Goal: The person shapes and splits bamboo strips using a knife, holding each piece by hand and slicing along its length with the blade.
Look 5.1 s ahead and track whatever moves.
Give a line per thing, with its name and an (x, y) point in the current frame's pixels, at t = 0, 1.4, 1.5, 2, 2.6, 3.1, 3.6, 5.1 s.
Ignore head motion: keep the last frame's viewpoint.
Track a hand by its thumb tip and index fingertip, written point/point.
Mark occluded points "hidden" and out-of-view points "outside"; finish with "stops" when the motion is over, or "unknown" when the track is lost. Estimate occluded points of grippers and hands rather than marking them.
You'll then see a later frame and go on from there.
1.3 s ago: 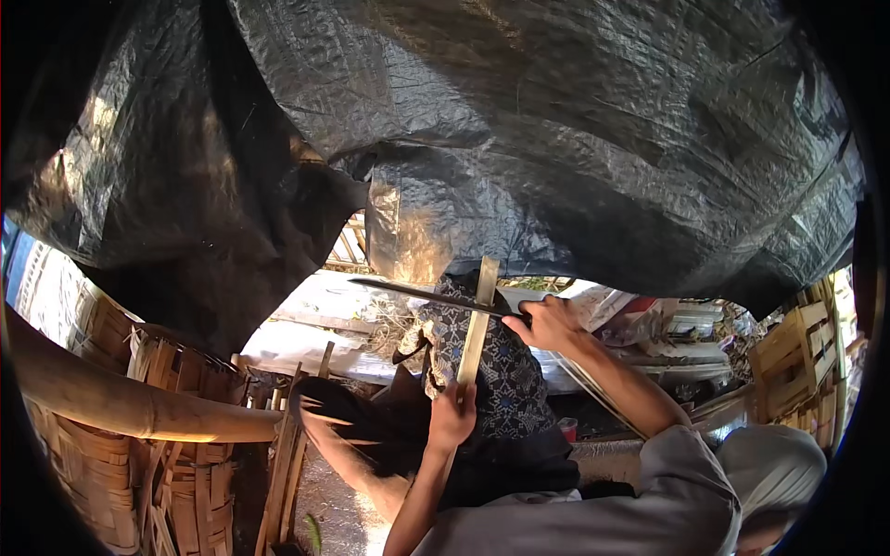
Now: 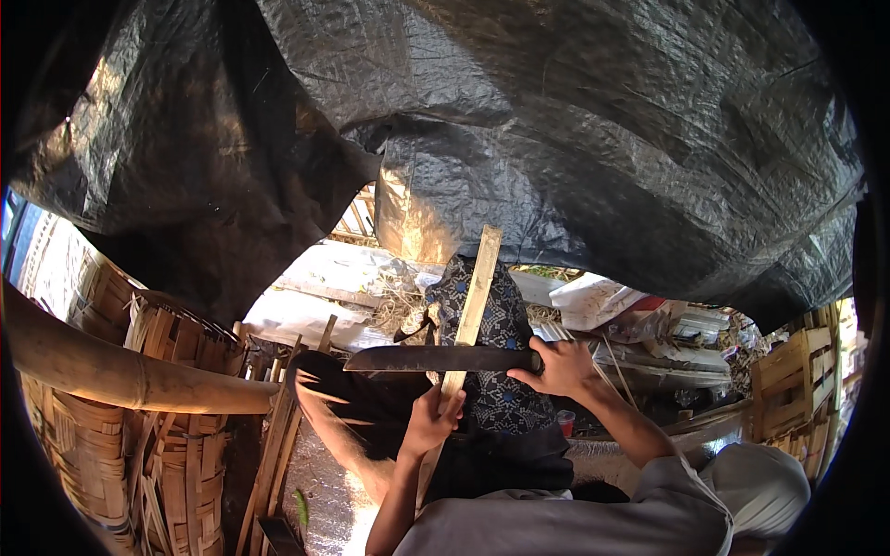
long dark-bladed knife: (448, 359) (468, 276) (449, 349) (449, 341) (474, 295) (470, 315) (524, 278) (440, 338)
flat pale bamboo strip: (466, 331) (475, 315) (477, 316) (478, 313) (480, 309) (486, 295) (486, 322) (479, 329)
left hand: (463, 392)/(460, 401) (472, 380)/(458, 393) (472, 381)/(459, 393) (473, 377)/(457, 390) (476, 375)/(453, 386) (480, 362)/(455, 365) (481, 385)/(467, 390) (443, 432)/(451, 448)
right hand: (513, 377)/(536, 348) (526, 319)/(543, 310) (515, 365)/(536, 345) (513, 351)/(533, 322) (527, 302)/(548, 283) (526, 303)/(554, 288) (554, 305)/(571, 314) (503, 381)/(525, 362)

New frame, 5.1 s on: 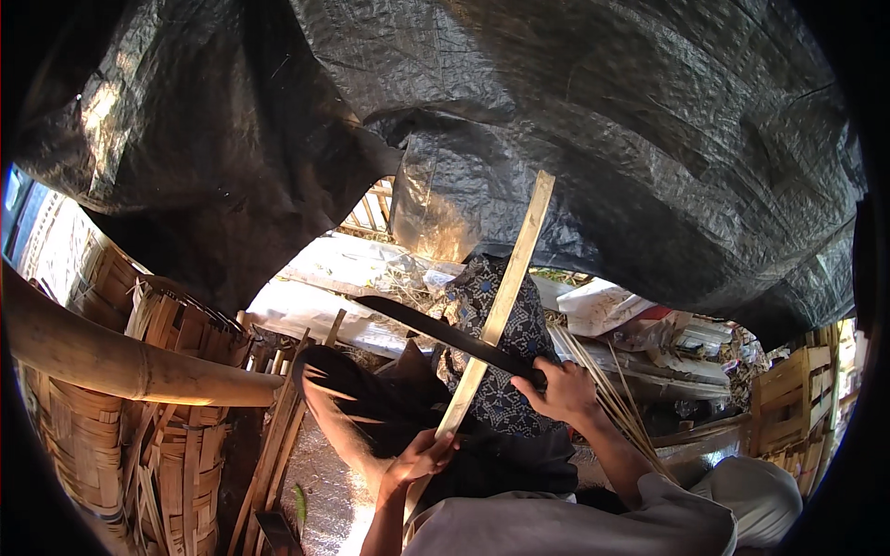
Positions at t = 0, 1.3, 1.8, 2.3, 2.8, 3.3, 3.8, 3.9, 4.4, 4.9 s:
long dark-bladed knife: (453, 338) (497, 271) (514, 241) (511, 235) (504, 241) (496, 260) (456, 318) (449, 325) (449, 356) (436, 363)
flat pale bamboo strip: (492, 331) (512, 295) (516, 287) (505, 298) (502, 303) (505, 300) (506, 300) (501, 302) (499, 304) (492, 308)
left hand: (450, 433)/(458, 449) (473, 407)/(463, 407) (477, 406)/(471, 408) (465, 418)/(459, 417) (468, 415)/(463, 419) (471, 418)/(466, 422) (474, 409)/(469, 414) (471, 411)/(466, 416) (464, 419)/(460, 418) (452, 421)/(449, 426)
right hand: (515, 384)/(536, 366) (545, 322)/(565, 315) (551, 293)/(570, 294) (551, 287)/(569, 288) (552, 295)/(570, 302) (544, 307)/(565, 306) (522, 349)/(542, 319) (516, 358)/(539, 331) (525, 366)/(549, 355) (510, 370)/(536, 349)

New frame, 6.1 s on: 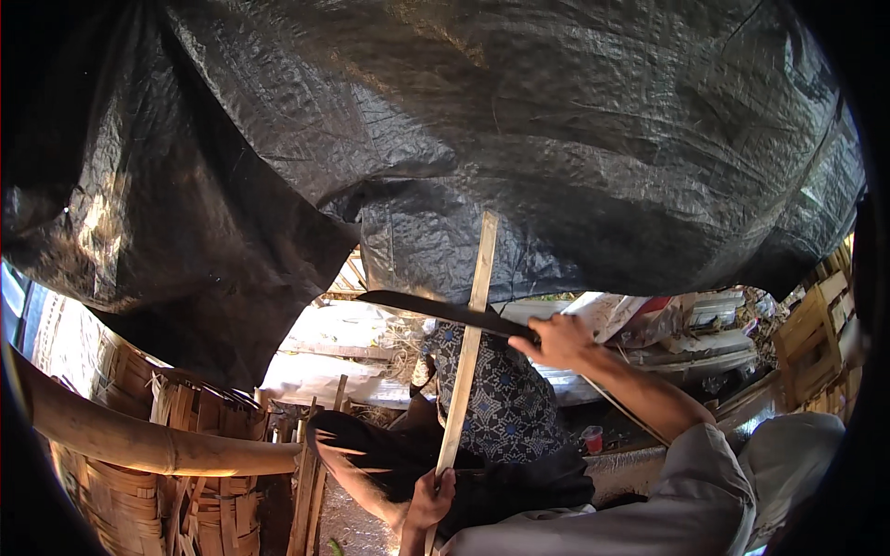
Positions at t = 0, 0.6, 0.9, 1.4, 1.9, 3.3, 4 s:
long dark-bladed knife: (453, 313) (446, 382) (465, 271) (467, 254) (468, 261) (518, 328) (510, 283)
flat pale bamboo strip: (467, 361) (473, 345) (476, 346) (472, 348) (474, 352) (473, 354) (466, 337)
left hand: (453, 473)/(451, 483) (472, 395)/(470, 403) (479, 395)/(479, 405) (471, 413)/(472, 420) (469, 437)/(461, 438) (460, 446)/(456, 447) (471, 393)/(447, 388)
right hand: (512, 345)/(534, 330) (506, 396)/(527, 368) (516, 304)/(539, 299) (515, 285)/(539, 288) (521, 291)/(548, 289) (540, 345)/(557, 357) (564, 358)/(573, 368)

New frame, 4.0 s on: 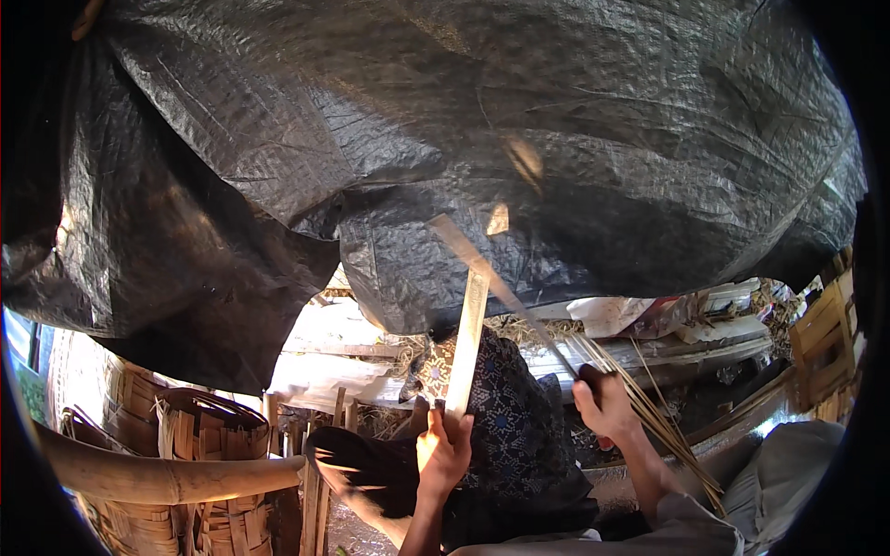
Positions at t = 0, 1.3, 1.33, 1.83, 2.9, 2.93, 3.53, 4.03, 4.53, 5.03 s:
long dark-bladed knife: (512, 300) (443, 404) (437, 415) (427, 407) (474, 338) (468, 316) (452, 306) (502, 327) (455, 371) (459, 330)
flat pale bamboo strip: (464, 359) (480, 406) (480, 407) (479, 403) (470, 393) (472, 398) (462, 401) (464, 411) (467, 390) (466, 379)
left hand: (469, 419)/(444, 413) (482, 465)/(463, 464) (483, 465)/(463, 464) (481, 460)/(464, 461) (475, 447)/(462, 453) (477, 443)/(466, 451) (455, 445)/(459, 467) (465, 449)/(466, 467) (471, 442)/(457, 456) (471, 434)/(461, 443)
right hand: (569, 386)/(580, 393) (517, 417)/(538, 397) (514, 422)/(536, 401) (494, 410)/(521, 392) (524, 371)/(550, 344) (524, 367)/(549, 343) (522, 344)/(546, 341) (548, 381)/(556, 408) (533, 407)/(556, 390) (521, 355)/(541, 331)

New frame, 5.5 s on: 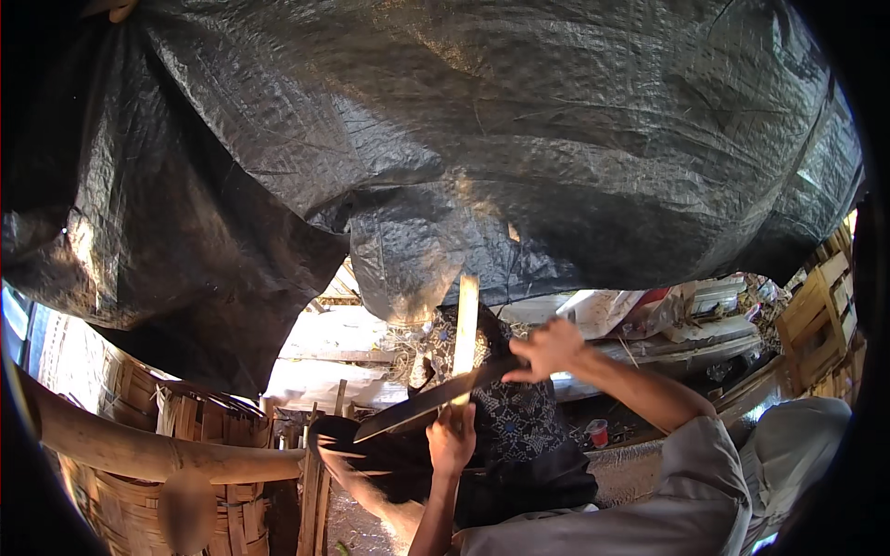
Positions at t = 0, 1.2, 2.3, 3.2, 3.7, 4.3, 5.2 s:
long dark-bladed knife: (442, 393) (442, 414) (449, 336) (452, 405) (451, 382) (505, 196) (536, 326)
flat pale bamboo strip: (463, 354) (454, 354) (463, 350) (470, 348) (467, 348) (483, 356) (468, 334)
left hand: (474, 398)/(464, 406) (455, 430)/(462, 450) (469, 427)/(454, 444) (473, 420)/(454, 438) (475, 420)/(455, 439) (474, 437)/(455, 454) (458, 400)/(443, 400)
right hand: (506, 383)/(530, 355) (512, 395)/(528, 370) (518, 343)/(538, 325) (514, 374)/(537, 358) (516, 352)/(537, 335) (532, 234)/(558, 248) (563, 371)/(568, 390)

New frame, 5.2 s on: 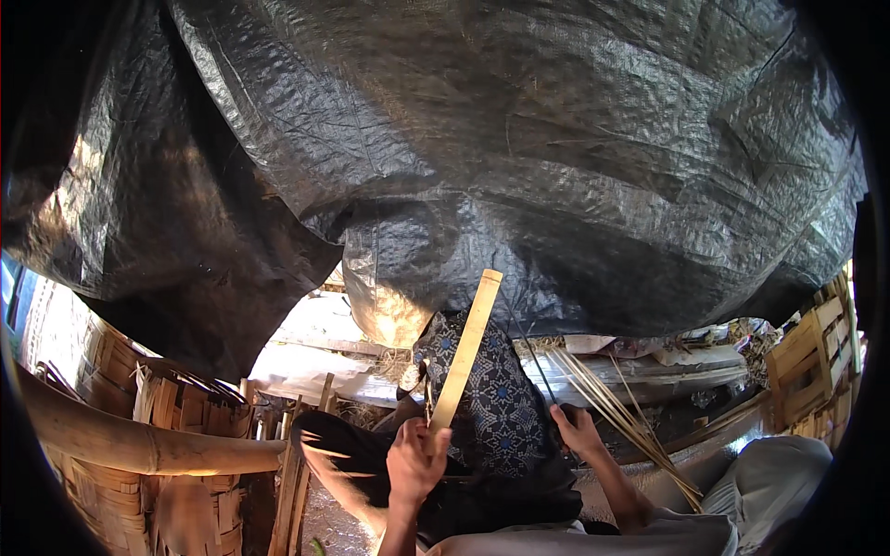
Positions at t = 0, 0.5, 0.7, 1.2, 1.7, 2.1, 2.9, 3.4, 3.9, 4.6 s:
long dark-bladed knife: (531, 354) (556, 348) (501, 342) (410, 405) (492, 237) (401, 404) (409, 415) (418, 388) (422, 383) (491, 281)
flat pale bamboo strip: (462, 361) (458, 368) (450, 371) (454, 381) (455, 388) (459, 386) (463, 372) (463, 363) (466, 362) (464, 371)
left hand: (443, 429)/(428, 425) (436, 422)/(444, 424) (426, 418)/(437, 437) (436, 429)/(449, 451) (438, 430)/(452, 456) (442, 438)/(448, 456) (450, 427)/(452, 439) (449, 416)/(446, 424) (453, 415)/(439, 424) (447, 409)/(440, 411)
right hand: (553, 406)/(555, 423) (568, 394)/(561, 418) (547, 407)/(556, 397) (481, 422)/(499, 394) (532, 291)/(550, 291) (487, 425)/(502, 385) (501, 409)/(519, 375) (501, 405)/(516, 369) (504, 392)/(524, 363) (513, 323)/(535, 320)

